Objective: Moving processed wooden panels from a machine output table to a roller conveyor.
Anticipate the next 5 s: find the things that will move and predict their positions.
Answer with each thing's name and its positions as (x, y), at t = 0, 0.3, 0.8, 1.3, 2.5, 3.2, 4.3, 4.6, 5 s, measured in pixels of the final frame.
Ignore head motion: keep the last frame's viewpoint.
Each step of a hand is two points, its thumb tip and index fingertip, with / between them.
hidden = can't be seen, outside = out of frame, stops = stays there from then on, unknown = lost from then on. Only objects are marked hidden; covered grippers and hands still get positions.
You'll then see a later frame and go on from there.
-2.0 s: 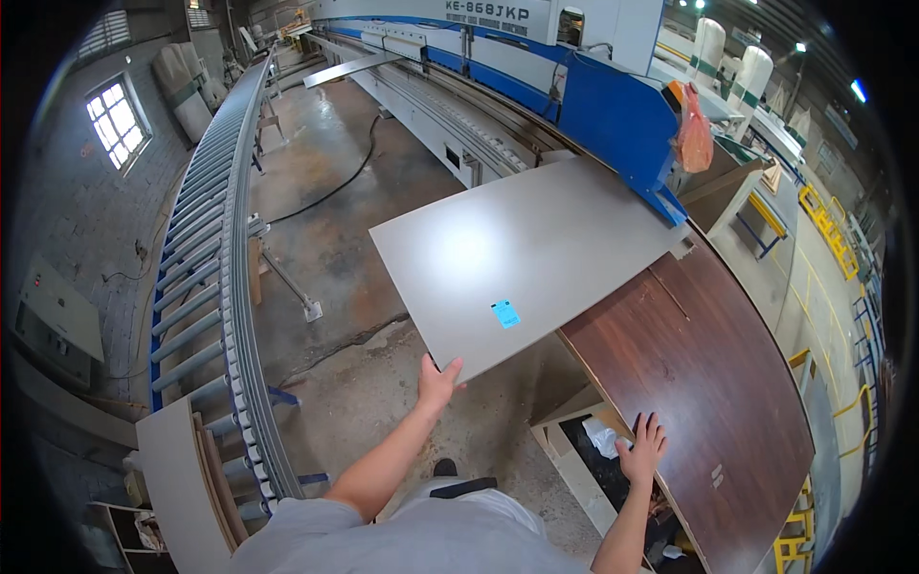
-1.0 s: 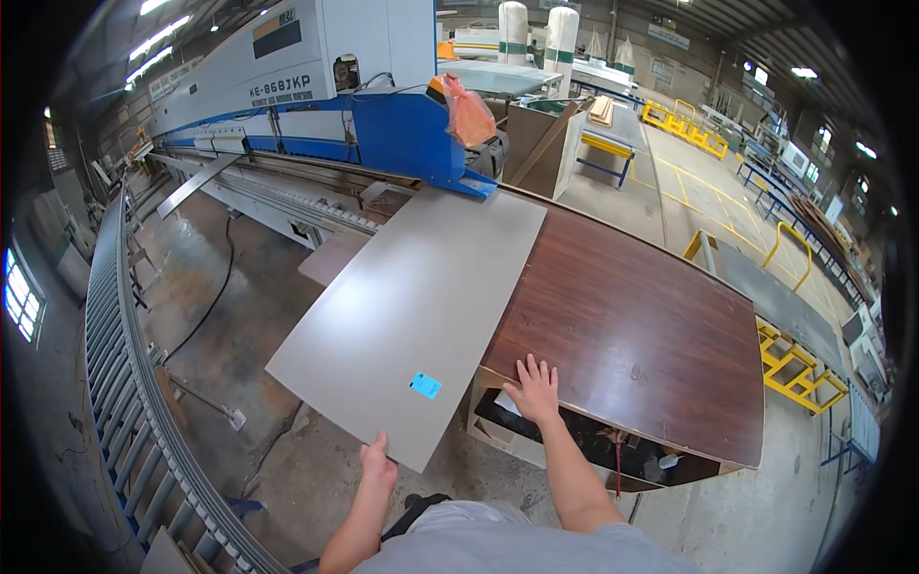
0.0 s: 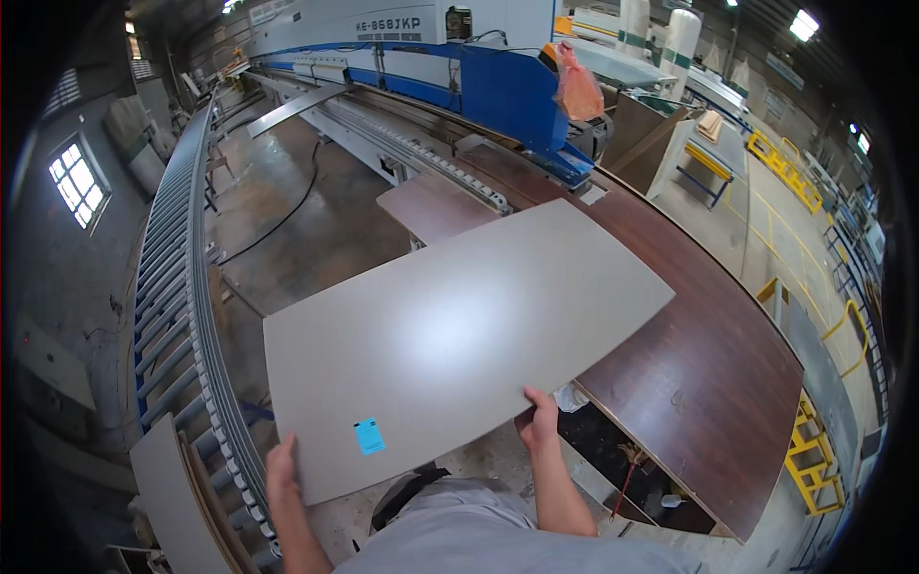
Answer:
gray wooden panel with blue sticker: (459, 337) (435, 363) (416, 399) (307, 466) (178, 550) (168, 551) (178, 532) stops
left hand: (290, 435)/(299, 438) (256, 440)/(266, 452) (250, 525)/(264, 536) outside outside outside outside outside outside
right hand: (535, 384)/(528, 374) (568, 396)/(561, 382) (570, 422)/(558, 396) (428, 436)/(403, 410) (164, 492)/(163, 482) (193, 487)/(196, 485) (253, 542)/(258, 538) (292, 531)/(297, 527) (414, 500)/(414, 498)

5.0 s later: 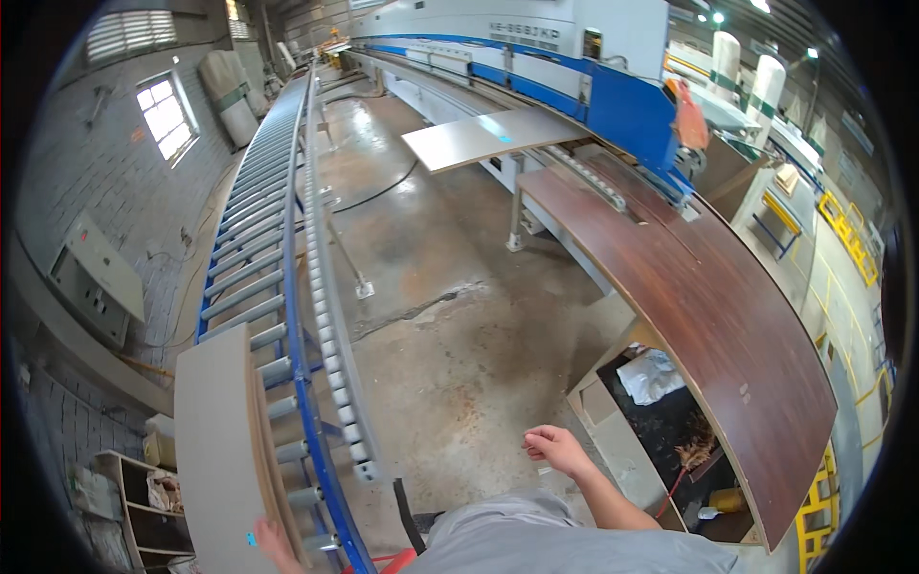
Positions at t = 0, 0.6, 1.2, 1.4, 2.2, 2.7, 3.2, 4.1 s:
gray wooden panel with blue sticker: (491, 136) (491, 136) (491, 136) (491, 136) (568, 192) (564, 207) (595, 232) (623, 303)
left hand: (266, 514)/(267, 513) (407, 363)/(414, 365) (455, 243)/(454, 253) (451, 229)/(446, 243) (475, 239)/(486, 247) (502, 262)/(505, 266) (513, 292)/(519, 298) (455, 296)/(457, 310)
right hand: (532, 437)/(527, 439) (663, 348)/(676, 337) (667, 336)/(683, 325) (666, 336)/(684, 326) (666, 338)/(684, 327) (624, 313)/(623, 314) (609, 308)/(606, 308) (595, 371)/(583, 372)

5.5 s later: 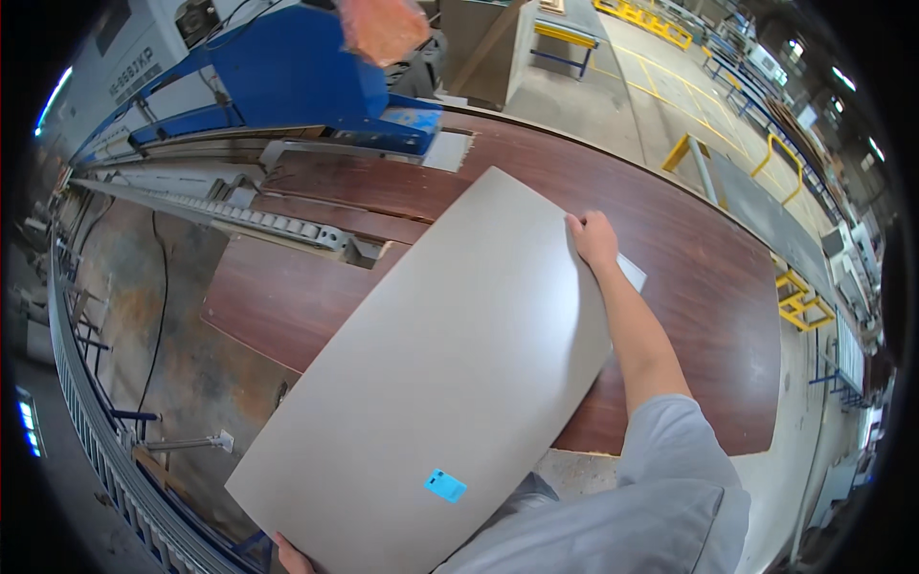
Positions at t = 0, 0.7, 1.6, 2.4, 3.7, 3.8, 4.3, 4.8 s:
gray wooden panel with blue sticker: (438, 373) (494, 419) outside outside outside outside outside outside
left hand: (279, 533)/(294, 537) outside/(342, 569) outside outside outside outside outside outside
right hand: (569, 219)/(581, 224) (585, 382)/(567, 379) outside outside outside outside outside outside

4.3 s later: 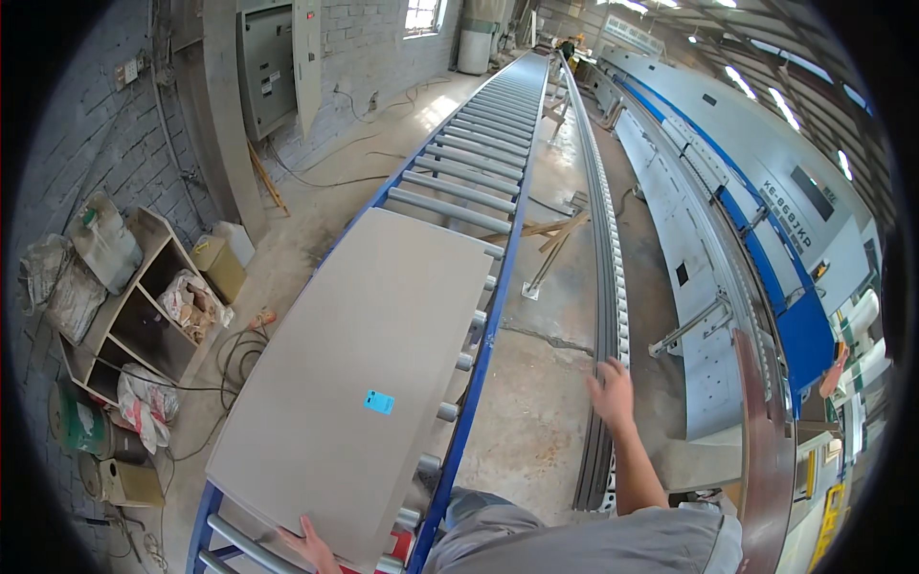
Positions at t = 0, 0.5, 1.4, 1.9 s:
gray wooden panel with blue sticker: (362, 370) (366, 365) (408, 272) (471, 219)
stack of gray wooden panels: hidden hidden (355, 406) (433, 329)
left hand: (303, 519)/(277, 527) (313, 509)/(280, 515) (343, 378)/(325, 385) (447, 358)/(423, 351)
right hand: (592, 381)/(603, 368) (615, 403)/(610, 399) (602, 401)/(603, 396) (609, 413)/(593, 407)

